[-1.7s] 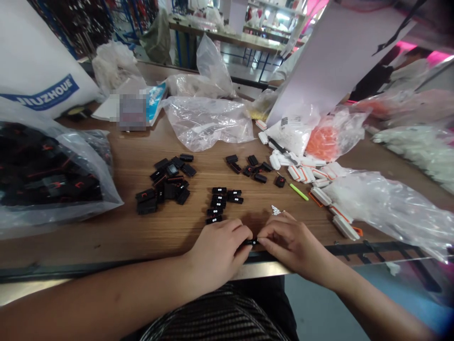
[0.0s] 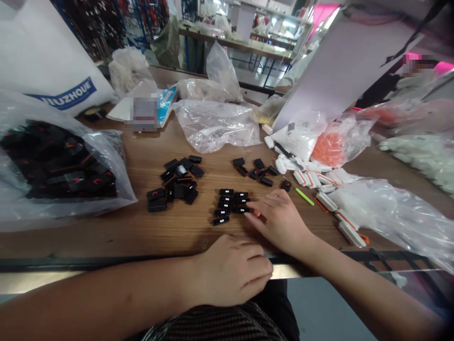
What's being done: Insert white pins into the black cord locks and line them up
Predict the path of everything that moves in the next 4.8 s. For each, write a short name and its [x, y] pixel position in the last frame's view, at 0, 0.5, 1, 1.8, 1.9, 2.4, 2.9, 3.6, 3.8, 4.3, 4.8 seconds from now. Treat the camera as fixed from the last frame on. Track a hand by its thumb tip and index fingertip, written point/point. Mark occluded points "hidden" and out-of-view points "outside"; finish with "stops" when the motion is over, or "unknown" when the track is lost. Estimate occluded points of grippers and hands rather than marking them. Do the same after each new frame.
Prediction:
black cord lock: [266, 181] [266, 181] [266, 181] [258, 235] [257, 236] [260, 239] stops
left hand: [269, 273]/[263, 274] [269, 271]/[266, 276] [268, 270]/[266, 275] [253, 249]/[264, 238] [253, 250]/[261, 242] [255, 245]/[262, 246] [256, 243]/[259, 245] [253, 244]/[257, 242] [252, 243]/[256, 243] [253, 244]/[255, 245] [252, 243]/[257, 242]
right hand: [248, 213]/[248, 211] [297, 215]/[295, 220] [290, 199]/[286, 201] [259, 238]/[265, 248] [257, 242]/[263, 253] [296, 211]/[299, 223] [298, 211]/[294, 215] [269, 240]/[269, 245] [268, 240]/[267, 245] [265, 242]/[260, 246] [281, 226]/[277, 230]

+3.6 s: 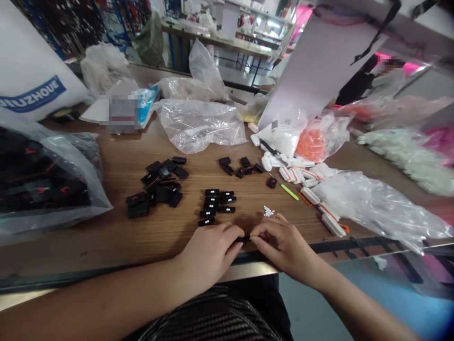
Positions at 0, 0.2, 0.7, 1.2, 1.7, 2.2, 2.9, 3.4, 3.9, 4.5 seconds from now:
black cord lock: [243, 239] [243, 239] [241, 240] [244, 239] [245, 238] [245, 238] [243, 239] [242, 240] [242, 240] [251, 231]
small white pin: hidden hidden hidden hidden hidden [266, 207] [247, 238] [247, 238] hidden hidden
left hand: [239, 243]/[243, 241] [238, 242]/[242, 241] [239, 243]/[241, 244] [238, 242]/[243, 240] [238, 243]/[243, 241] [239, 243]/[243, 241] [239, 243]/[242, 243] [238, 243]/[243, 242] [239, 244]/[242, 242] [246, 249]/[248, 251]
right hand: [254, 238]/[254, 243] [253, 238]/[252, 243] [249, 240]/[246, 244] [266, 222]/[262, 227] [269, 203]/[269, 209] [269, 205]/[267, 210] [251, 238]/[254, 243] [251, 239]/[254, 244] [252, 247]/[248, 249] [251, 233]/[251, 235]

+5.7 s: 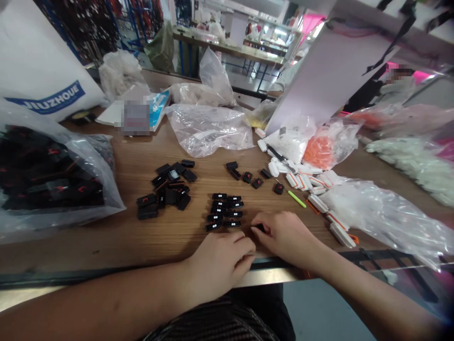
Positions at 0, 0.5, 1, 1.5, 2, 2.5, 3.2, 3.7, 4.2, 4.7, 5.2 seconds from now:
black cord lock: [259, 228] [256, 243] [251, 253] [253, 248] [254, 248] [254, 249] [253, 248] [248, 250] [247, 250] [253, 249] [252, 249]
left hand: [250, 258]/[250, 260] [249, 259]/[250, 251] [250, 258]/[248, 252] [247, 255]/[253, 246] [247, 252]/[253, 249] [245, 252]/[251, 250] [246, 252]/[251, 248] [246, 254]/[246, 254] [245, 252]/[247, 252] stops
right hand: [258, 228]/[255, 230] [263, 240]/[253, 237] [256, 251]/[248, 255] [283, 219]/[281, 223] [282, 218]/[277, 219] [291, 214]/[288, 217] [283, 217]/[282, 222] [258, 250]/[257, 256] [260, 259]/[252, 258] [285, 215]/[283, 219] [285, 215]/[286, 222]

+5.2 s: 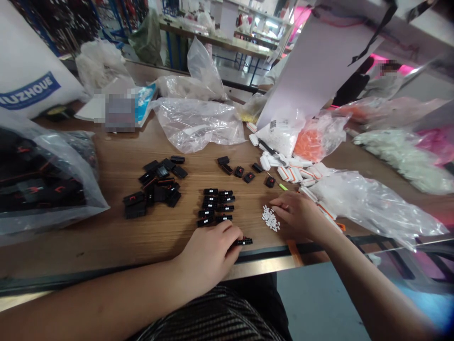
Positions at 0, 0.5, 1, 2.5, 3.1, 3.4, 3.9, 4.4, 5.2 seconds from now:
black cord lock: [244, 242] [244, 242] [241, 242] [225, 232] [223, 226] stops
black cord lock: [249, 177] [249, 177] [249, 177] [249, 177] [249, 177] [249, 177] [249, 176] [249, 199] [249, 247]
left hand: [238, 245]/[240, 243] [238, 246]/[240, 244] [238, 246]/[238, 246] [253, 307]/[241, 306] [258, 289]/[245, 289] [256, 286]/[243, 286] [255, 282]/[243, 284] [245, 251]/[251, 246] [242, 252]/[244, 251]
right hand: [277, 207]/[278, 214] [262, 227]/[263, 233] [251, 243]/[250, 249] [237, 234]/[234, 232] [274, 204]/[274, 212] [272, 205]/[268, 210] [255, 179]/[243, 173] [251, 240]/[253, 245] [278, 212]/[275, 217]

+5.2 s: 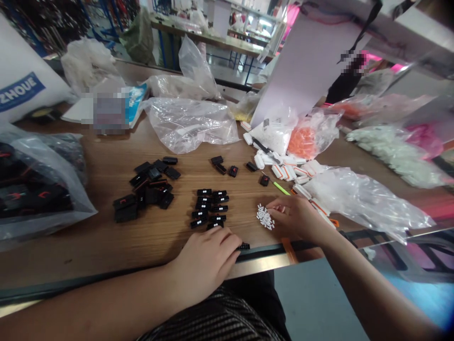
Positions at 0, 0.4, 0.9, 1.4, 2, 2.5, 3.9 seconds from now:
right hand: [272, 210]/[269, 215] [276, 208]/[272, 212] [276, 206]/[270, 210] [275, 206]/[274, 210] [247, 244]/[246, 249] [247, 245]/[241, 248] [275, 200]/[273, 203]

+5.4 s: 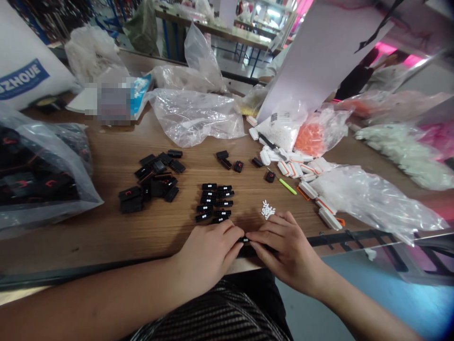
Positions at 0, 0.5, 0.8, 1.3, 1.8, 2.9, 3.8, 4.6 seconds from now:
black cord lock: [245, 240] [246, 239] [251, 213] [239, 192] stops
black cord lock: [238, 166] [238, 166] [238, 166] [238, 167] [249, 207] [247, 244] [242, 245] [242, 244]
small white pin: [244, 240] [245, 239] [251, 213] [239, 191] stops
small white pin: [246, 240] [247, 239] [253, 213] [241, 192] stops
left hand: [241, 243]/[240, 244] [241, 243]/[240, 244] [247, 251]/[248, 252] [247, 255]/[245, 260] [241, 244]/[253, 239] [242, 248]/[244, 245] [242, 248]/[241, 247] [242, 248]/[241, 248]
right hand: [254, 242]/[244, 242] [252, 243]/[246, 238] [255, 213]/[255, 215] [247, 173]/[241, 164] [258, 212]/[253, 204] [281, 218]/[282, 225] [250, 244]/[251, 250] [250, 244]/[250, 249]

